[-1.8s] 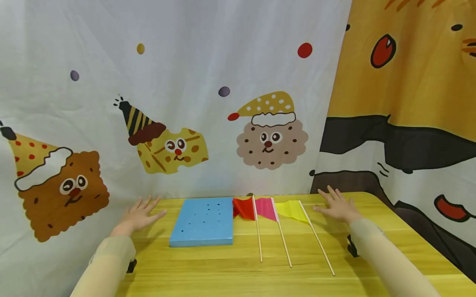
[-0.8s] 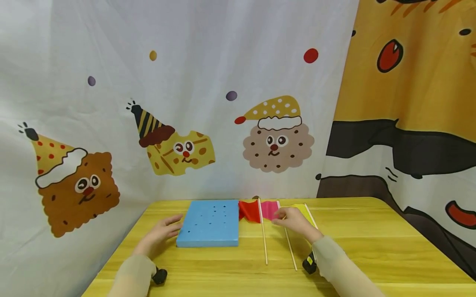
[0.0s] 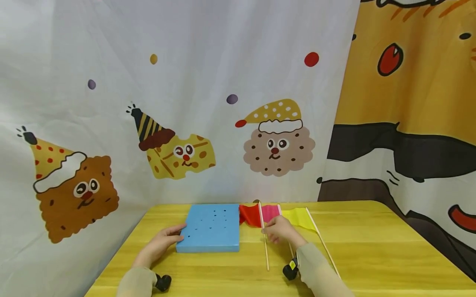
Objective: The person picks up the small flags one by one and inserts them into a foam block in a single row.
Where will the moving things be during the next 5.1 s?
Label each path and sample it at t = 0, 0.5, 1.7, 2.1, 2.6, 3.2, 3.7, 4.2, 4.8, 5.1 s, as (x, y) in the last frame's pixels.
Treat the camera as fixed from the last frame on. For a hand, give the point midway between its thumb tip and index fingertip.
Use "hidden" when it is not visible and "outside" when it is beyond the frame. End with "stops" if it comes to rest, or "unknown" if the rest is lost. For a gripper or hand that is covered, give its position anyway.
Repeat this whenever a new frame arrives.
red flag on a wooden stick: (255, 218) (254, 217) (251, 215) (249, 215) (248, 216) (250, 203) (250, 188) (239, 178) (227, 166) (220, 160)
right hand: (264, 233) (264, 239) (266, 236) (263, 233) (261, 232) (262, 214) (262, 198) (249, 192) (236, 184) (228, 181)

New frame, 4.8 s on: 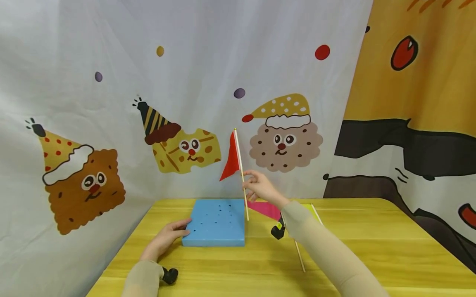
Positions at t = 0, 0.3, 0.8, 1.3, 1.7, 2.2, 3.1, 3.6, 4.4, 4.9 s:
red flag on a wooden stick: (234, 162) (226, 155) (213, 156) (205, 160) (203, 162) (199, 165) (198, 172) (198, 180) (200, 185) (200, 185)
right hand: (242, 180) (234, 177) (221, 177) (214, 181) (211, 183) (207, 184) (205, 186) (205, 192) (220, 201) (263, 207)

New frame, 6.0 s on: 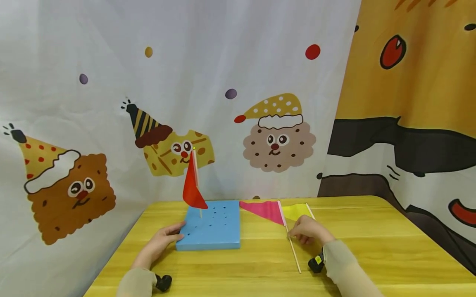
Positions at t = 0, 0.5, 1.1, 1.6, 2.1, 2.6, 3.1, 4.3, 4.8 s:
pink flag on a wooden stick: (273, 213) (270, 211) (275, 207) (276, 206) (277, 203) (282, 192) (278, 177) (249, 165) (230, 160)
right hand: (293, 237) (293, 240) (296, 235) (290, 225) (290, 220) (289, 209) (284, 192) (246, 187) (230, 184)

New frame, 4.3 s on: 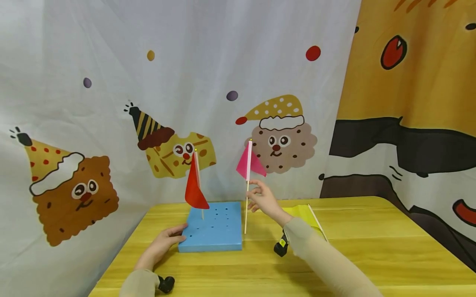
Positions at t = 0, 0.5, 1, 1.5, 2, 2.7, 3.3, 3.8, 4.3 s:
pink flag on a wooden stick: (249, 166) (233, 162) (225, 163) (220, 163) (216, 163) (216, 164) stops
right hand: (248, 188) (232, 185) (225, 184) (219, 184) (216, 183) (216, 184) (214, 189) stops

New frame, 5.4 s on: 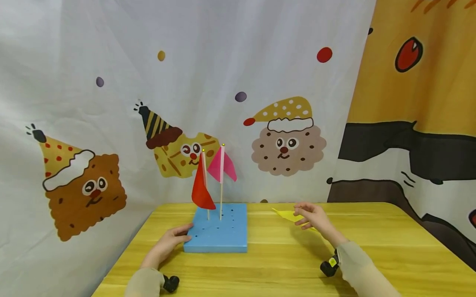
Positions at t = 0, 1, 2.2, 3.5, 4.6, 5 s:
yellow flag on a wooden stick: (294, 217) (294, 217) (307, 217) (303, 215) (295, 213) (292, 202)
right hand: (296, 209) (335, 232) (337, 247) (324, 239) (318, 234) (315, 223)

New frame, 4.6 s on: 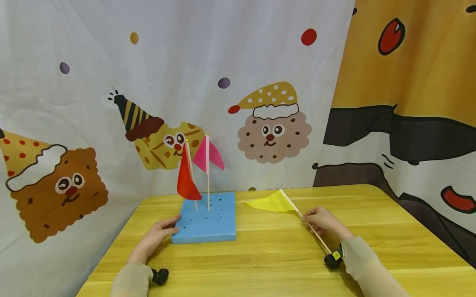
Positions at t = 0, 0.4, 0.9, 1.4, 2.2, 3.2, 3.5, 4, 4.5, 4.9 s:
yellow flag on a wooden stick: (280, 203) (278, 192) (278, 177) (262, 173) (240, 161) (230, 146) (228, 146) stops
right hand: (304, 220) (301, 209) (294, 197) (274, 195) (244, 189) (225, 179) (222, 178) stops

